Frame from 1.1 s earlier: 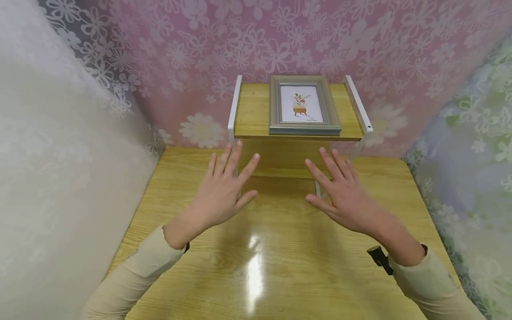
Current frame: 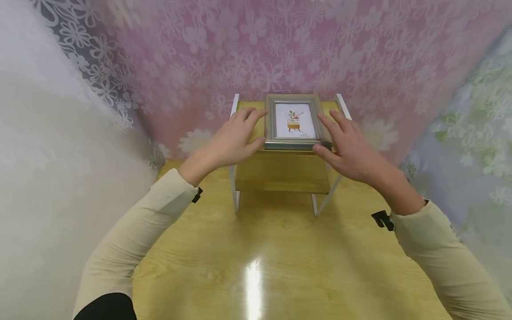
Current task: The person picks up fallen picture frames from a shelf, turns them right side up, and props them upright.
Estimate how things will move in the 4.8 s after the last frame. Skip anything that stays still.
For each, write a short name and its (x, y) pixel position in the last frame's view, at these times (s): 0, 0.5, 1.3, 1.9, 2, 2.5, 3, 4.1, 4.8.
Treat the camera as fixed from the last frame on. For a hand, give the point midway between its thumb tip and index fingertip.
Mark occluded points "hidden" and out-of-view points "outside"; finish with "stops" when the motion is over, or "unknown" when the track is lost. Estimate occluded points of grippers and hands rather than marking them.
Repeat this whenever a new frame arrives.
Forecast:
left hand: (271, 125) (274, 98) (279, 100) (280, 105) (280, 106) (279, 106) (281, 99) (275, 94) (268, 91)

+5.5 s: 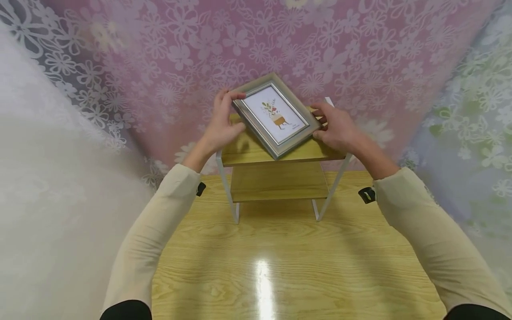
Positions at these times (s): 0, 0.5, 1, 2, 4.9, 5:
gray picture frame with plant print: (275, 115) (276, 108) (279, 101) (301, 95) (323, 89) (323, 90)
left hand: (248, 113) (249, 110) (261, 106) (299, 103) (334, 105) (332, 106)
right hand: (317, 119) (319, 114) (318, 106) (320, 104) unknown

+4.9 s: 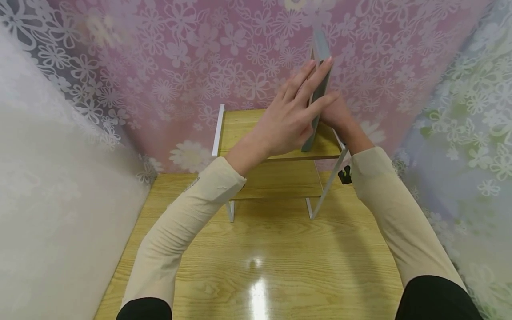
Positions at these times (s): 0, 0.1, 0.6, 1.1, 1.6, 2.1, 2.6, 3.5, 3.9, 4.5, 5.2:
left hand: (329, 104) (327, 106) (309, 115) (303, 125) (304, 128) (298, 131) (292, 126) (286, 126) (282, 123) (280, 120) (283, 116)

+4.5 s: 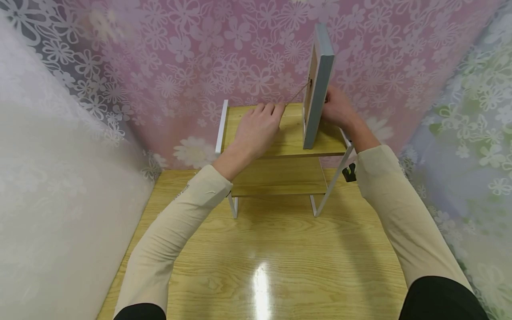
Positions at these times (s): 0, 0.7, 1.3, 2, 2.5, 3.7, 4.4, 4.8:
gray picture frame with plant print: (318, 87) (318, 88) (318, 85) (307, 86) (293, 88) (285, 90) stops
left hand: (284, 116) (287, 112) (317, 126) (306, 128) (297, 127) (284, 126) (270, 112) (271, 114)

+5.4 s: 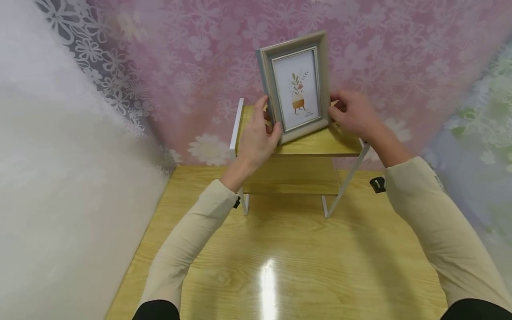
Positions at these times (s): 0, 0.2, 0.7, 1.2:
left hand: (277, 110) (274, 108) (270, 105) (268, 102)

